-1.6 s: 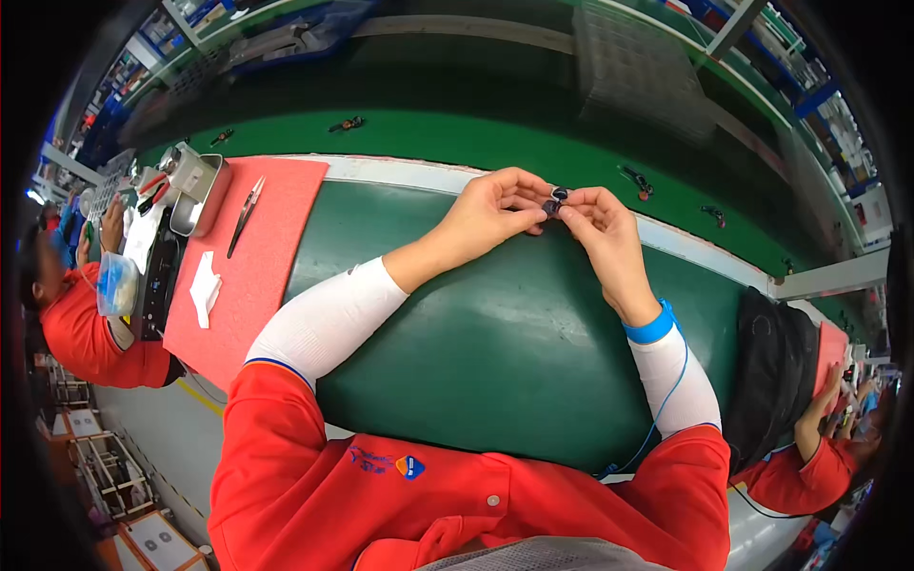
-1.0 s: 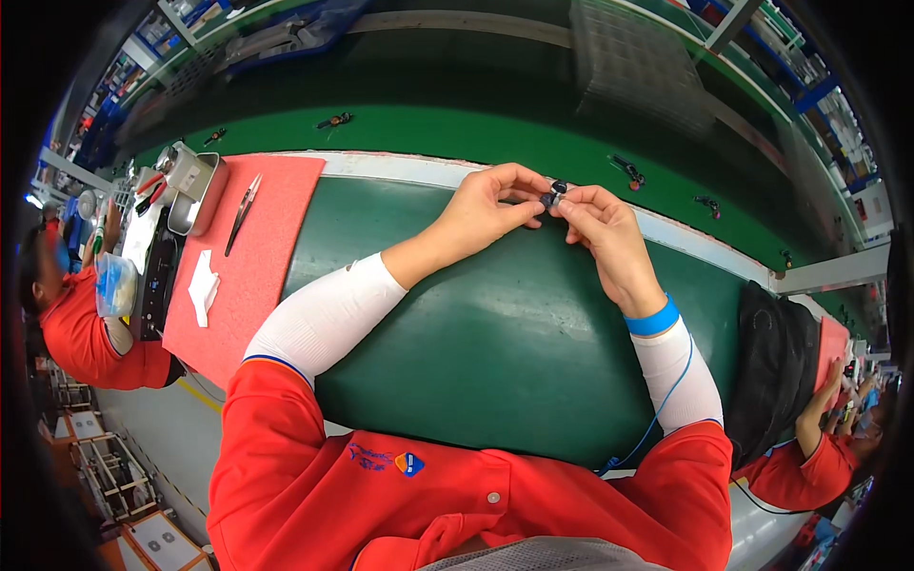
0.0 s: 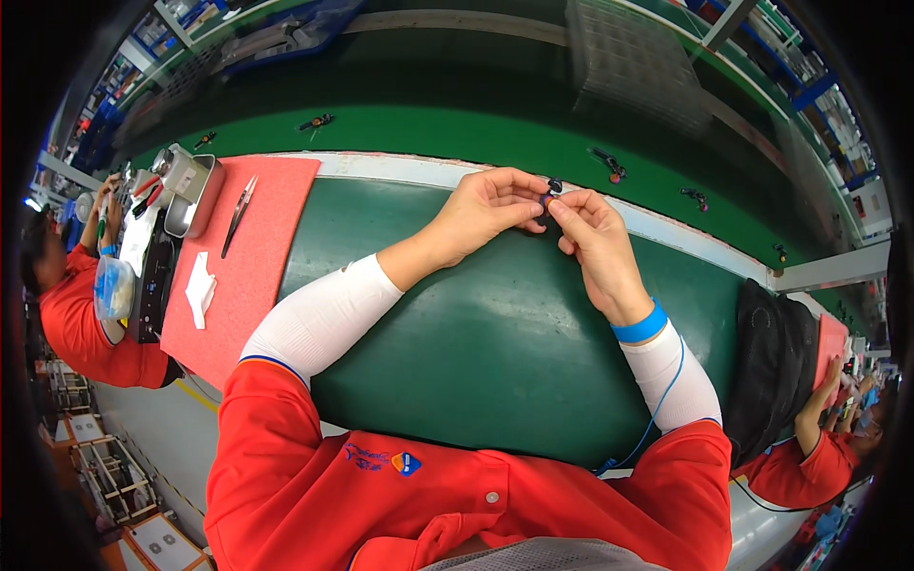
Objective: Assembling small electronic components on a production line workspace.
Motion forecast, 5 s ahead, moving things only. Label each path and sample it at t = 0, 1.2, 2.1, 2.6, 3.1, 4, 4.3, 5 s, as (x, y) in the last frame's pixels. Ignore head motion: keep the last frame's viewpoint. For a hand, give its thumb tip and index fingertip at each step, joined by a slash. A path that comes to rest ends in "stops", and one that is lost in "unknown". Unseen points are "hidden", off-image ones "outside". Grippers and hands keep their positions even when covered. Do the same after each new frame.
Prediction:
small black electronic component with flex cable: (550, 196) (564, 200) (560, 203) (447, 122) (358, 118) stops
small black electronic component with flex cable: (610, 164) (610, 164) (610, 164) (573, 155) (528, 185) (526, 208) (522, 208) (539, 201)
left hand: (538, 206)/(545, 192) (530, 188)/(537, 172) (534, 206)/(533, 182) (444, 125)/(440, 114) (517, 158)/(527, 142) (529, 190)/(536, 196) (529, 192)/(533, 197) (524, 200)/(527, 194)
right hand: (554, 202)/(555, 206) (552, 196)/(555, 185) (547, 196)/(544, 177) (585, 169)/(596, 165) (546, 173)/(556, 165) (546, 189)/(548, 183) (544, 192)/(546, 184) (542, 188)/(542, 208)

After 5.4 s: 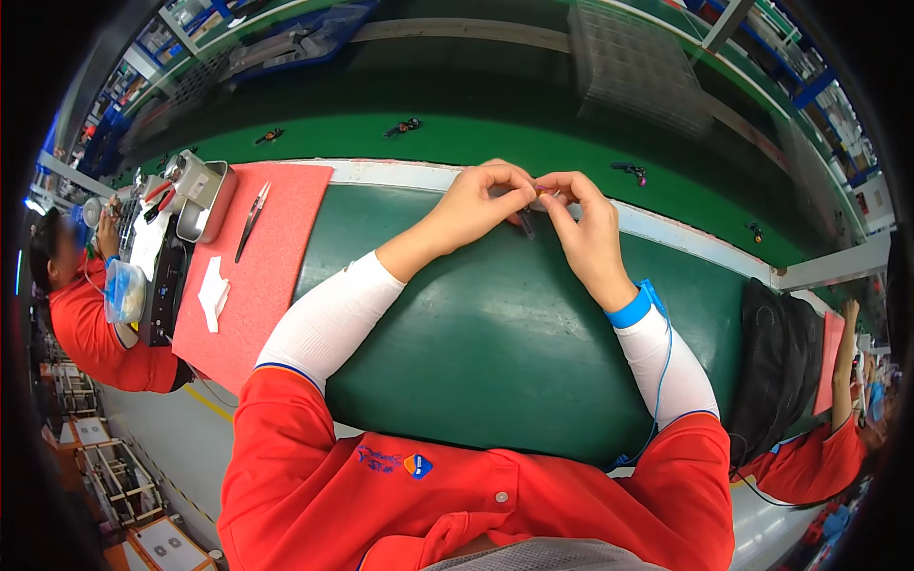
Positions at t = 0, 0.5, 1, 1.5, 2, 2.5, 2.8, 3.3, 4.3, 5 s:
small black electronic component with flex cable: (531, 210) (546, 197) (540, 192) (542, 190) (544, 190) (545, 194) (548, 196) (543, 198) (545, 199) (534, 189)
left hand: (532, 195)/(532, 201) (531, 204)/(534, 197) (535, 193)/(541, 185) (535, 189)/(547, 171) (533, 193)/(540, 179) (534, 197)/(544, 183) (535, 198)/(545, 188) (536, 195)/(544, 177) (537, 202)/(540, 183) (529, 186)/(533, 172)

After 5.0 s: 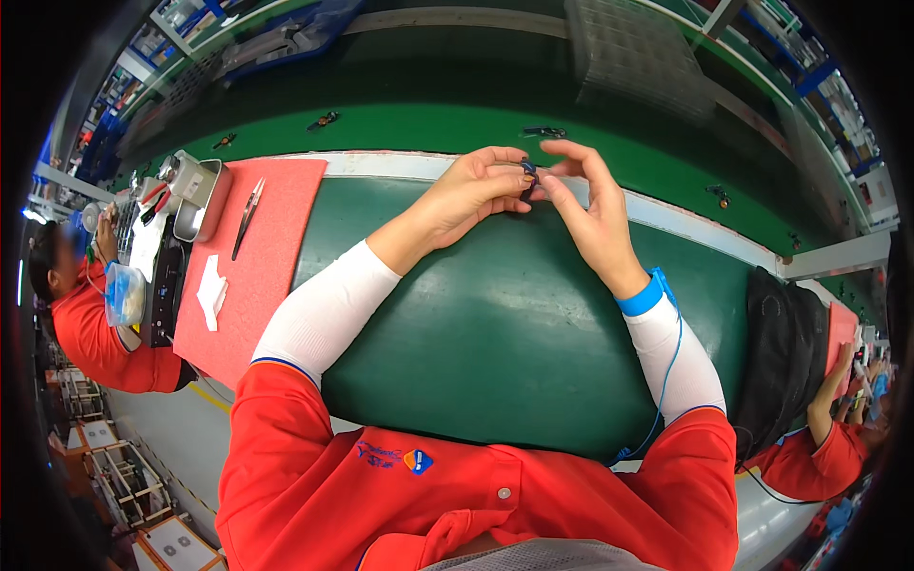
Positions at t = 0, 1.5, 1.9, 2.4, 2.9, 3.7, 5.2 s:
small black electronic component with flex cable: (530, 177) (343, 125) stops
small black electronic component with flex cable: (544, 133) (544, 133) (592, 165) (596, 176) (580, 204) (549, 197) (546, 191)
left hand: (526, 174)/(531, 159) (486, 124)/(475, 99) (543, 165)/(555, 163) (549, 186)/(560, 184) (548, 192)/(557, 199) (533, 197)/(535, 192) (537, 187)/(543, 182)
right hand: (552, 178)/(554, 157) (544, 135)/(551, 134) (567, 162)/(570, 157) (568, 171)/(573, 166) (562, 182)/(562, 176) (554, 188)/(546, 204) (556, 190)/(557, 179)

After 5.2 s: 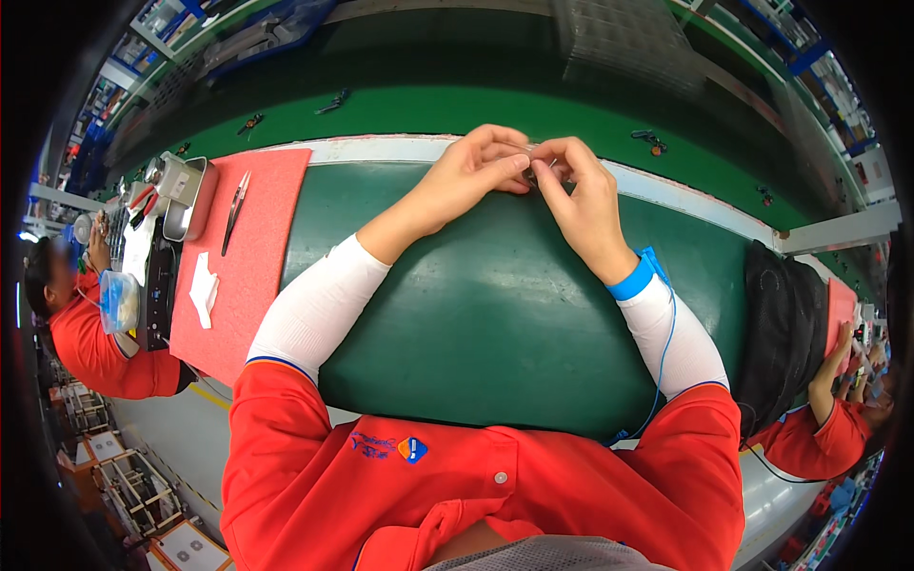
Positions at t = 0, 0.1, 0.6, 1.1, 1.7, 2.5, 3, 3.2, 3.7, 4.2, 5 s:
small black electronic component with flex cable: (534, 167) (531, 164) (532, 162) (532, 160) (529, 162) (528, 164) (527, 171) (528, 171) (526, 173) (470, 103) (265, 167)
small black electronic component with flex cable: (650, 141) (650, 141) (650, 141) (650, 141) (650, 141) (650, 141) (650, 141) (650, 141) (650, 141) (650, 141) (517, 162)
left hand: (522, 161)/(528, 157) (523, 160)/(533, 155) (522, 164)/(534, 154) (521, 166)/(530, 154) (520, 169)/(528, 153) (512, 165)/(523, 153) (516, 159)/(520, 138) (519, 165)/(524, 143) (516, 170)/(523, 150) (465, 110)/(465, 102) (542, 148)/(548, 136)
right hand: (542, 163)/(542, 152) (543, 161)/(545, 151) (545, 159)/(551, 151) (547, 162)/(553, 154) (536, 162)/(534, 167) (519, 158)/(527, 162) (533, 152)/(531, 129) (533, 156)/(526, 134) (527, 158)/(519, 144) (566, 138)/(577, 133) (549, 142)/(557, 137)

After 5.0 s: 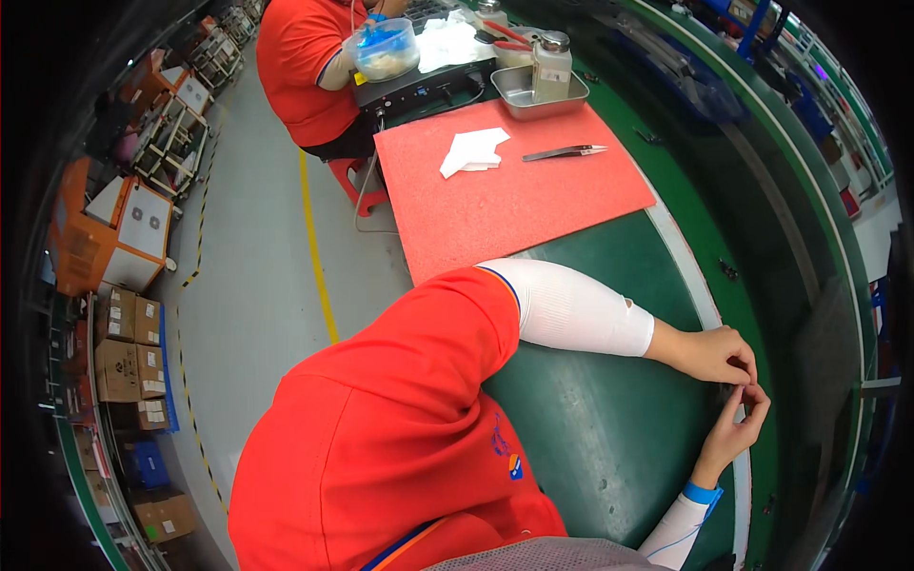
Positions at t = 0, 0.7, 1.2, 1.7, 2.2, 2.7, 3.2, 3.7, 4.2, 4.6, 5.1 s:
left hand: (740, 387)/(748, 383) (729, 389)/(728, 389) (729, 393)/(723, 391) (724, 399)/(724, 394) (724, 394)/(721, 389) (724, 404)/(727, 396) (728, 388)/(733, 384) (725, 383)/(732, 380) (723, 381)/(732, 374) (723, 380)/(733, 378) (723, 383)/(731, 382)
right hand: (743, 387)/(747, 388) (743, 396)/(746, 395) (742, 394)/(742, 391) (743, 395)/(729, 399) (739, 397)/(737, 393) (740, 398)/(731, 397) (737, 391)/(741, 385) (736, 392)/(742, 386) (733, 390)/(732, 385) (733, 390)/(729, 388) (727, 386)/(723, 393)

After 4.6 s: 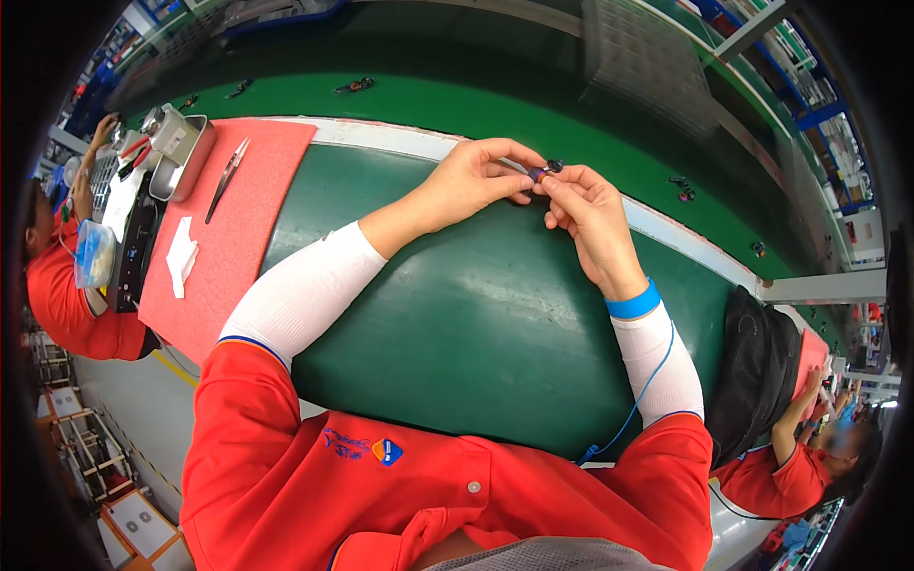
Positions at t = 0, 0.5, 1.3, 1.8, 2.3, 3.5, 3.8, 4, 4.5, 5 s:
small black electronic component with flex cable: (543, 171) (546, 181) (550, 188) (541, 139) (464, 95) stops
small black electronic component with flex cable: (683, 188) (683, 188) (683, 188) (683, 188) (683, 188) (683, 188) (625, 144) (622, 144) (573, 195) (566, 202)
left hand: (530, 180)/(543, 167) (531, 183)/(543, 172) (534, 190)/(535, 165) (511, 145)/(511, 130) (459, 94)/(457, 69) (513, 142)/(523, 133) (513, 144)/(524, 136) (516, 144)/(526, 137) (547, 166)/(561, 156) (543, 182)/(552, 181)
right hand: (550, 177)/(547, 178) (539, 181)/(545, 188) (544, 180)/(543, 164) (556, 175)/(563, 154) (659, 181)/(671, 191) (621, 153)/(635, 163) (615, 150)/(624, 152) (614, 147)/(623, 148) (556, 174)/(564, 166) (562, 176)/(568, 167)

